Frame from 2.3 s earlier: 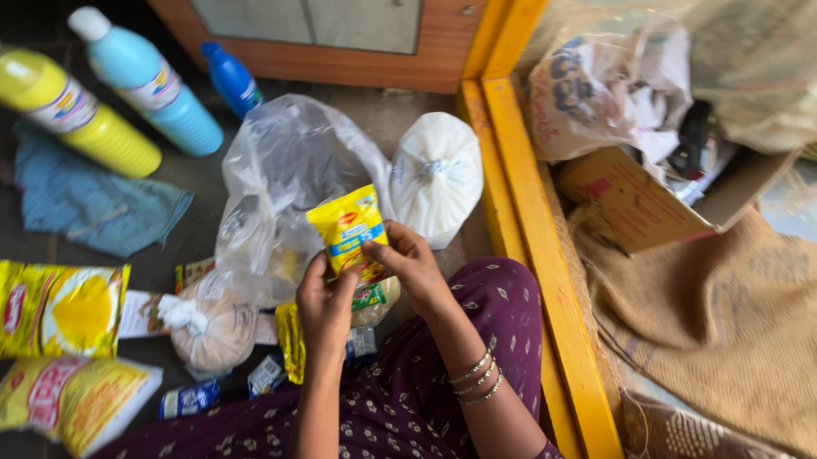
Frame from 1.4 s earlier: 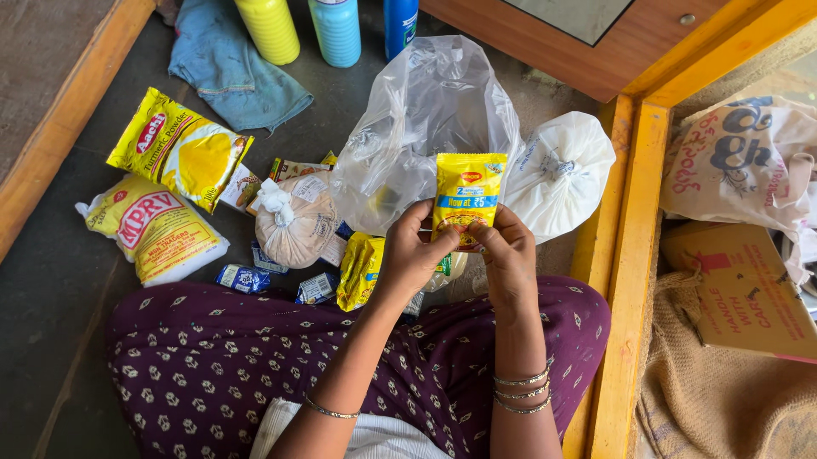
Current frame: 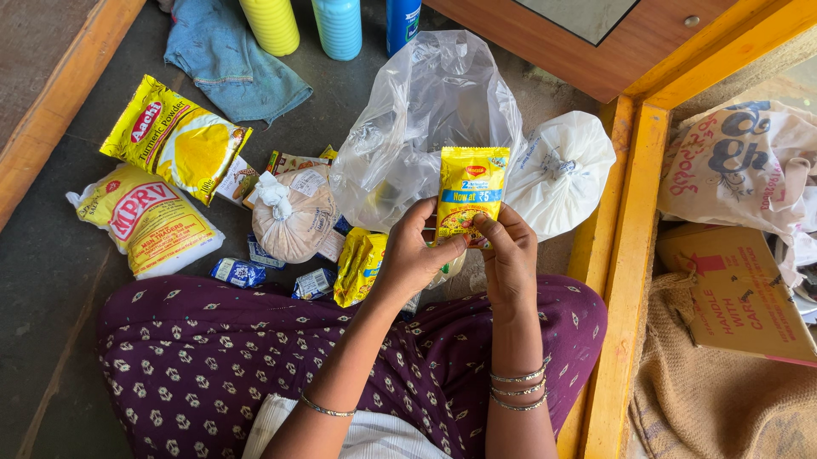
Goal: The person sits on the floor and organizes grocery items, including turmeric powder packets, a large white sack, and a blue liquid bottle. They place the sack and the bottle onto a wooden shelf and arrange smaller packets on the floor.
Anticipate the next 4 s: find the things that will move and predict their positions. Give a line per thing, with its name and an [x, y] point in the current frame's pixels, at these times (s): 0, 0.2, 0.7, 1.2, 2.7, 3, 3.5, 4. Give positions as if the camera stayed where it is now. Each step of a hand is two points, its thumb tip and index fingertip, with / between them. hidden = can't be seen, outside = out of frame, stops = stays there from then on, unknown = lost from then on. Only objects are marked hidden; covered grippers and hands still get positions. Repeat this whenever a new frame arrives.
small yellow Maggi noodle packet: [470, 195] [470, 195] [467, 195] [462, 194] [458, 195] [459, 194] [454, 193] [454, 226]
left hand: [468, 240]/[458, 207] [466, 240]/[457, 205] [462, 223]/[460, 211] [453, 216]/[452, 211] [448, 218]/[447, 209] [447, 230]/[445, 204] [439, 230]/[427, 178] [449, 228]/[441, 186]
right hand: [483, 218]/[475, 204] [483, 218]/[475, 203] [480, 218]/[470, 203] [476, 223]/[467, 202] [476, 226]/[467, 202] [477, 226]/[467, 203] [494, 215]/[470, 197] [487, 214]/[449, 206]

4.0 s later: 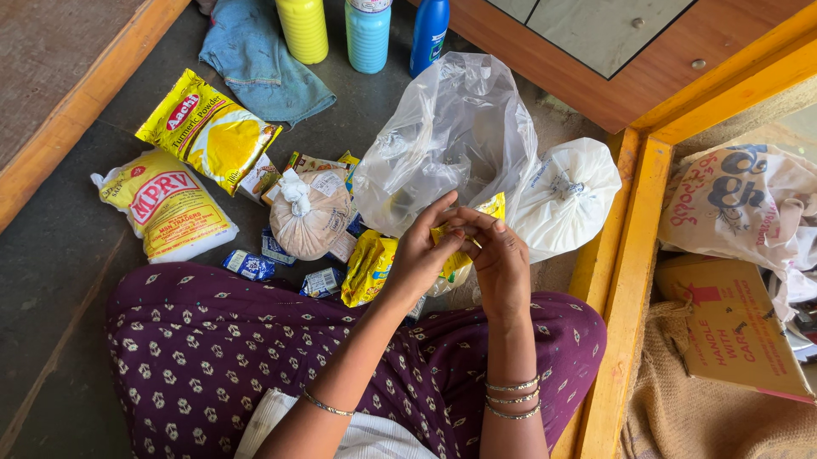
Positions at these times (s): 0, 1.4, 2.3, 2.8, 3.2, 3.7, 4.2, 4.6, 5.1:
small yellow Maggi noodle packet: [467, 232] [460, 200] [460, 199] [460, 199] [461, 199] [464, 194] [471, 189] [460, 191] [359, 203]
left hand: [462, 234]/[456, 194] [418, 203]/[424, 176] [418, 202]/[424, 175] [416, 202]/[424, 175] [418, 202]/[424, 176] [416, 200]/[423, 173] [411, 199]/[422, 169] [405, 201]/[414, 172] [324, 214]/[324, 191]
right hand: [500, 222]/[464, 212] [524, 229]/[495, 217] [513, 229]/[494, 228] [513, 230]/[493, 224] [512, 230]/[499, 214] [572, 238]/[554, 238] [543, 223]/[538, 222] [529, 220]/[510, 217] [443, 228]/[438, 213]

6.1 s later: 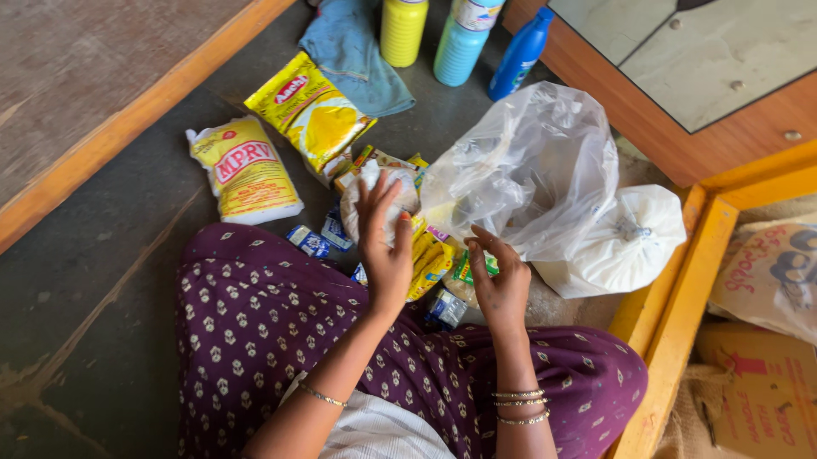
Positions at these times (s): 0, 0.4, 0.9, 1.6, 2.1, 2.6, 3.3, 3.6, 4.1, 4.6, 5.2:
clear empty plastic bag: [526, 176] [526, 176] [526, 176] [526, 176] [536, 168] [538, 186] [600, 197] [595, 201] [578, 197] [567, 201] [558, 221]
left hand: [403, 218]/[398, 189] [518, 265]/[516, 214] [496, 232]/[501, 195] [513, 233]/[515, 190] [473, 228]/[462, 191] [518, 293]/[539, 283] [556, 276]/[570, 278] [556, 265]/[561, 254] [521, 251]/[522, 246] [533, 251]/[537, 245] [536, 288]/[587, 226]
right hand: [472, 244]/[475, 231] [507, 249]/[486, 214] [506, 253]/[507, 222] [513, 250]/[538, 224] [532, 238]/[560, 223] [554, 246]/[561, 232] [641, 278]/[664, 267] [642, 274]/[690, 267] [523, 250]/[578, 205] [534, 251]/[567, 218] [573, 261]/[569, 236]

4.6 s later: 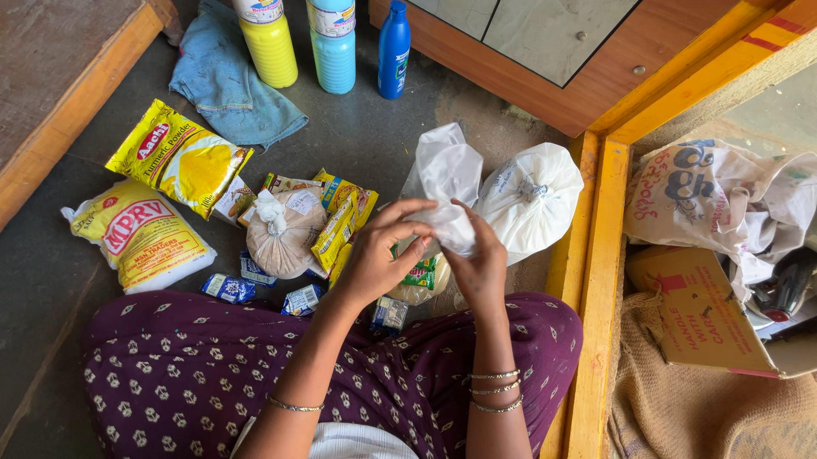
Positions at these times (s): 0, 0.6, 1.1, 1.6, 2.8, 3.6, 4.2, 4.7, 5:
clear empty plastic bag: [444, 189] [442, 210] [436, 238] [417, 258] [441, 271] [453, 279] [497, 273] [567, 257] [612, 286]
left hand: [428, 243]/[432, 237] [443, 278]/[461, 209] [425, 258]/[429, 214] [422, 244]/[418, 228] [421, 269]/[429, 199] [454, 289]/[466, 228] [491, 308]/[478, 225] [565, 260]/[582, 219] [599, 284]/[627, 241]
right hand: [437, 242]/[459, 202] [476, 242]/[471, 217] [468, 231]/[493, 196] [397, 280]/[428, 204] [443, 236]/[452, 230] [470, 238]/[462, 256] [562, 243]/[544, 254] [614, 261]/[622, 244] [650, 275]/[683, 284]

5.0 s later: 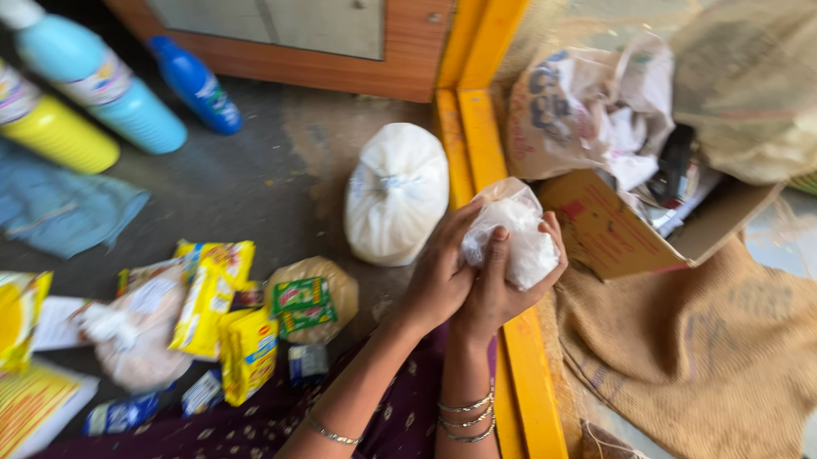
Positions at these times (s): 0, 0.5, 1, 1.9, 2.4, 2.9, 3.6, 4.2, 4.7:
clear empty plastic bag: [511, 233] [546, 247] [582, 237] stops
left hand: [473, 254]/[480, 200] [493, 259]/[475, 211] [434, 252]/[436, 212] [297, 266]/[266, 223] [268, 294]/[263, 239] [232, 309]/[234, 249] [250, 287]/[256, 244] [239, 298]/[250, 249] [250, 291]/[276, 248]
right hand: [503, 232]/[540, 226] [567, 234]/[652, 262] [447, 237]/[462, 191] [279, 299]/[268, 233] [287, 287]/[273, 239] [260, 313]/[254, 256] [265, 330]/[238, 261] [344, 249]/[383, 202] [352, 259]/[384, 206]

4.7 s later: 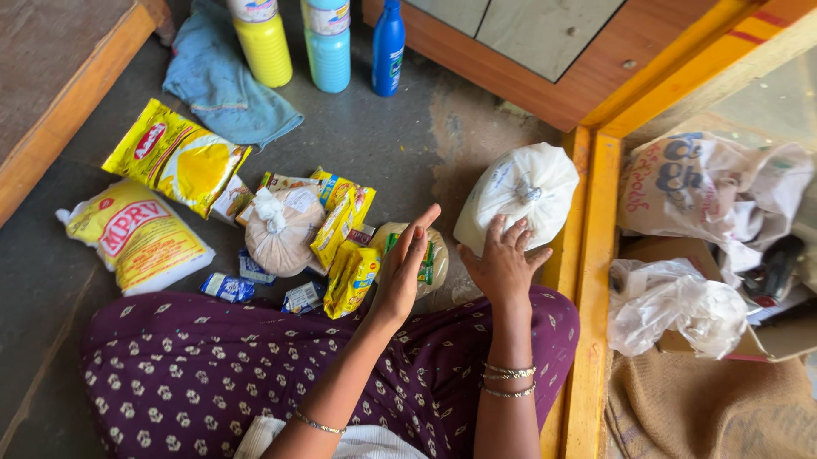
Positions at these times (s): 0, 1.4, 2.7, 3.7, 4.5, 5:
knotted white sack: [518, 199] [518, 206] [524, 223] [380, 333] [365, 333] [326, 342]
left hand: [417, 232]/[433, 208] [452, 233]/[464, 224] [452, 245]/[451, 223] [382, 324]/[367, 276] [380, 336]/[368, 318] [306, 319]/[284, 309]
right hand: [459, 248]/[506, 215] [528, 198]/[550, 195] [572, 213]/[577, 211] [410, 293]/[411, 281] [403, 345]/[427, 326] [363, 310]/[368, 309]

